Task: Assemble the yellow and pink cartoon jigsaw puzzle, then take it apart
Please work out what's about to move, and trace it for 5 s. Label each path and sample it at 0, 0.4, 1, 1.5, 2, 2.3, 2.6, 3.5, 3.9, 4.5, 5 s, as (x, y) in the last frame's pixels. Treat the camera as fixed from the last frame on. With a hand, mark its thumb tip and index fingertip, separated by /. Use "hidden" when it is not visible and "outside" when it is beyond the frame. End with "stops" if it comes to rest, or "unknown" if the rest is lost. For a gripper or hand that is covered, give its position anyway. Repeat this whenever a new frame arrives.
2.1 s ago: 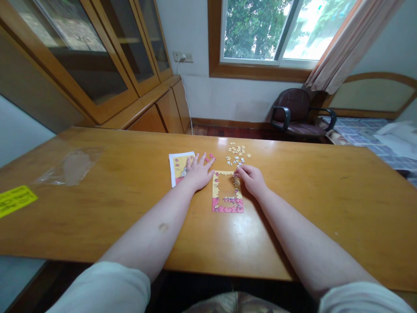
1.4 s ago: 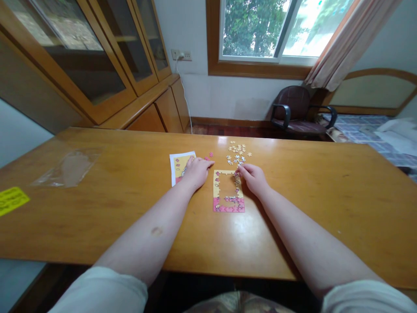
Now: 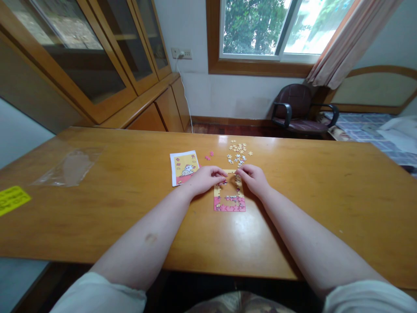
pink and white puzzle piece: (225, 182) (227, 177) (227, 177) (227, 177) (225, 179) (222, 195) stops
left hand: (225, 180)/(227, 177) (226, 176)/(229, 174) (227, 180)/(226, 180) (227, 180)/(225, 179) (225, 175)/(223, 178) (218, 170)/(217, 175) (218, 170)/(217, 174) (221, 188)/(222, 190) (221, 195)/(216, 194) stops
right hand: (236, 171)/(236, 177) (230, 179)/(231, 180) (230, 178)/(230, 180) (227, 181)/(228, 178) (228, 182)/(228, 180) (225, 198)/(227, 197) (225, 202)/(227, 199) (228, 201)/(230, 199) (229, 201)/(230, 199) (230, 198)/(229, 198) (227, 200)/(227, 200)

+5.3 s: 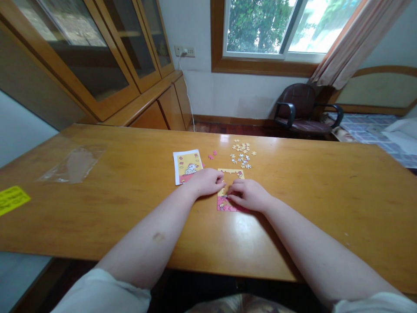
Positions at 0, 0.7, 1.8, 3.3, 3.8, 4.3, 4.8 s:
pink puzzle piece: (210, 157) (210, 157) (209, 159) (203, 161) (223, 186) (225, 192) (225, 192)
left hand: (224, 183)/(216, 186) (218, 172)/(219, 172) (209, 165)/(209, 160) (200, 165)/(202, 165) (221, 186)/(223, 184) (215, 164)/(216, 162) (215, 155)/(215, 155)
right hand: (229, 197)/(228, 197) (240, 176)/(239, 179) (237, 173)/(235, 173) (238, 169)/(236, 172) stops

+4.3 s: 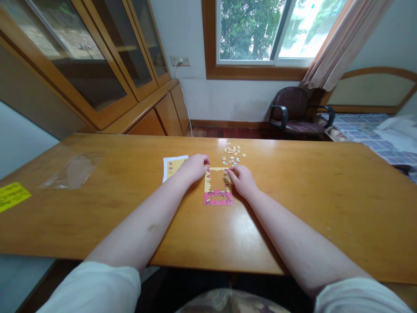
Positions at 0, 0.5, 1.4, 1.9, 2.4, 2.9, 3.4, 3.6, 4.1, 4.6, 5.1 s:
pink puzzle piece: (207, 156) (208, 156) (211, 186) (212, 195) (207, 195) hidden hidden hidden hidden (215, 197) (215, 197)
left hand: (207, 167)/(209, 165) (208, 158)/(209, 158) (212, 189)/(211, 188) (212, 197)/(215, 196) (207, 205)/(204, 200) (210, 201)/(203, 198) (209, 199)/(201, 197) (209, 199)/(201, 197) (210, 198)/(202, 197) stops
right hand: (228, 171)/(228, 174) (228, 171)/(228, 174) (229, 170)/(228, 174) (229, 171)/(229, 174) (215, 203)/(212, 200) (214, 201)/(215, 201) (214, 209)/(217, 210) (213, 208)/(218, 209) (213, 205)/(220, 205) (213, 201)/(222, 203) (214, 198)/(222, 202)

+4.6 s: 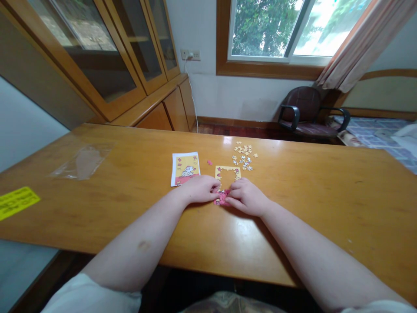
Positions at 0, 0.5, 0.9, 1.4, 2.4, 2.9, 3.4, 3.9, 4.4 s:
pink puzzle piece: (209, 163) (209, 163) (209, 163) (209, 163) (210, 163) (207, 171) (215, 171) (233, 184) (236, 197)
left hand: (218, 195)/(211, 195) (220, 196)/(212, 195) (219, 194)/(215, 193) (218, 195)/(216, 194) (209, 172)/(213, 164) (208, 172)/(208, 173) (215, 173)/(216, 171) (233, 184)/(230, 184) (225, 182)/(222, 186)
right hand: (224, 202)/(232, 204) (225, 199)/(231, 202) (226, 198)/(231, 203) (225, 199)/(232, 204) (239, 176)/(235, 186) (242, 175)/(236, 185) (238, 177)/(235, 186) (235, 184)/(235, 187) (239, 198)/(239, 201)

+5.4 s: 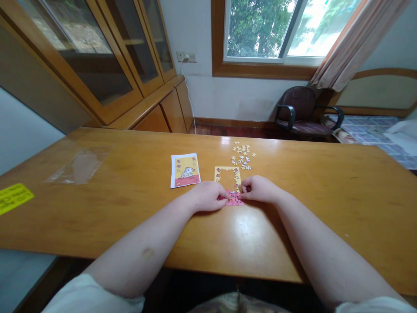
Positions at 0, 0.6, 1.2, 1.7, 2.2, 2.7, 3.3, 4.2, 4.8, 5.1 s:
left hand: (227, 202)/(230, 203) (227, 201)/(231, 203) (225, 196)/(230, 197) (227, 195)/(226, 190) (227, 200)/(228, 198) (229, 209)/(228, 201) (227, 207)/(229, 199) (224, 202)/(223, 205) (225, 204)/(228, 205) (224, 201)/(223, 204)
right hand: (240, 197)/(248, 196) (238, 196)/(248, 196) (236, 192)/(247, 195) (236, 187)/(247, 193) (235, 188)/(247, 194) (235, 187)/(247, 194) (235, 188)/(247, 194) (235, 207)/(237, 212) (233, 204)/(238, 209) (233, 201)/(237, 206)

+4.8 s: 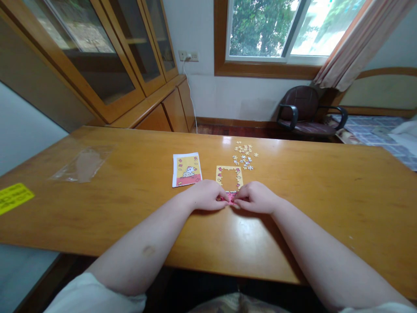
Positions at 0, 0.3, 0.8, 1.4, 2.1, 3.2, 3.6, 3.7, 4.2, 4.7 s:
left hand: (227, 204)/(230, 205) (226, 200)/(225, 204) (226, 200)/(222, 205) (223, 197)/(229, 199) (216, 178)/(218, 170) (224, 201)/(224, 167) stops
right hand: (235, 203)/(239, 209) (235, 201)/(239, 206) (234, 203)/(236, 205) (236, 201)/(234, 204) (242, 183)/(240, 186) (251, 169)/(250, 165) (253, 168)/(250, 166) (250, 169)/(250, 166) (250, 171)/(250, 170) (232, 190)/(232, 188)

